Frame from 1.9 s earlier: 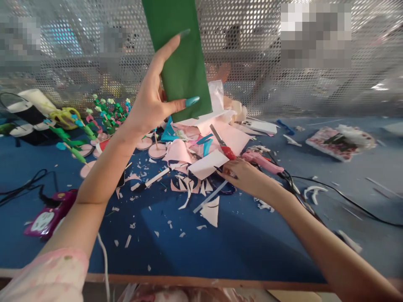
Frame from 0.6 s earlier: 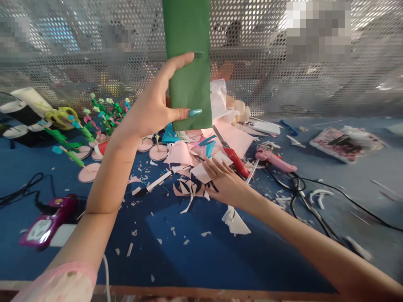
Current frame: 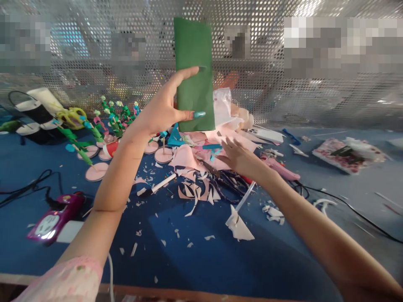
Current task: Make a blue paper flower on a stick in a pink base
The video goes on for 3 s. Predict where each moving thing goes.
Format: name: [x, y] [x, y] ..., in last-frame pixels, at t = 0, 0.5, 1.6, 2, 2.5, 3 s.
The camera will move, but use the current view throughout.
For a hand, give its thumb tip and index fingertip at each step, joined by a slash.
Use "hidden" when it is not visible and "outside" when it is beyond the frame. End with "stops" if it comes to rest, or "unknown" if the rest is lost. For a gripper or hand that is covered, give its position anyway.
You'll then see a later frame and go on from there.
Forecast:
green paper sheet: [195, 75] [185, 72] [180, 71] [180, 71] [198, 86] [202, 84]
blue-handled scissors: [228, 184] [228, 184] [228, 184] [228, 184] [228, 184] [223, 174]
pale pink rectangular paper piece: [223, 155] [229, 143] stops
left hand: [204, 116]/[204, 67] [197, 109]/[197, 62] [190, 108]/[191, 63] [189, 107]/[189, 61] [204, 121]/[203, 79] [206, 120]/[206, 76]
right hand: [218, 153]/[216, 140] [167, 153]/[167, 143] [161, 145]/[162, 144] [161, 147]/[163, 137] [224, 175]/[230, 165] [230, 192]/[235, 181]

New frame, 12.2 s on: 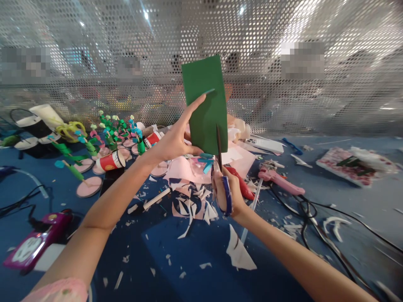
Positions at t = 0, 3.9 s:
green paper sheet: [206, 105] [213, 122]
left hand: [211, 151]/[202, 92] [207, 143]/[213, 111]

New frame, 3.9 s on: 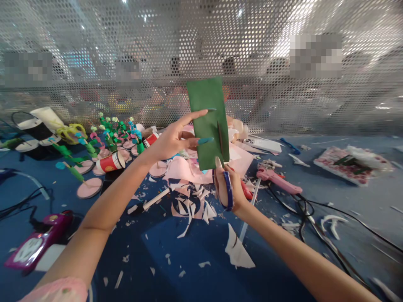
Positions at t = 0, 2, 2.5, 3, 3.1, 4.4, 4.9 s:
green paper sheet: [209, 123] [211, 125] [194, 111] [193, 110] [193, 110] [212, 139] [216, 140]
blue-handled scissors: [224, 168] hidden [219, 172] [229, 174] [229, 174] [233, 164] [233, 165]
left hand: [204, 143]/[209, 113] [202, 145]/[208, 112] [185, 133]/[193, 100] unknown

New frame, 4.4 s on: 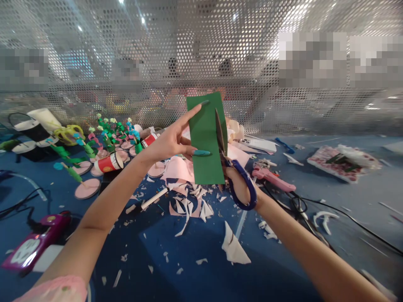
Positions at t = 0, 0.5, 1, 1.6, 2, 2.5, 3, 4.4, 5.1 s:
green paper sheet: [207, 138] [212, 139] [212, 138] [210, 138] [210, 139] [211, 139] [212, 139] [211, 143] [212, 152]
left hand: [202, 152]/[204, 104] [207, 152]/[205, 105] [209, 158]/[209, 106] [205, 158]/[208, 106] [206, 158]/[207, 106] [205, 159]/[208, 107] [208, 159]/[210, 107] [205, 148]/[209, 109] [205, 147]/[207, 109]

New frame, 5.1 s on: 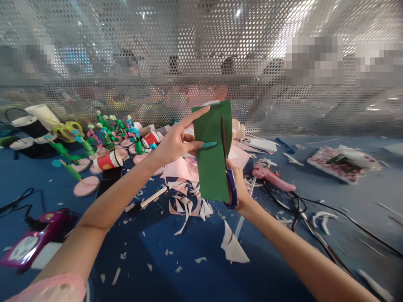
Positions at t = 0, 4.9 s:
green paper sheet: [213, 151] [189, 144]
blue-handled scissors: [228, 168] [250, 156]
left hand: [206, 145]/[209, 106] [186, 141]/[185, 121]
right hand: [209, 172]/[207, 163] [238, 149]/[249, 159]

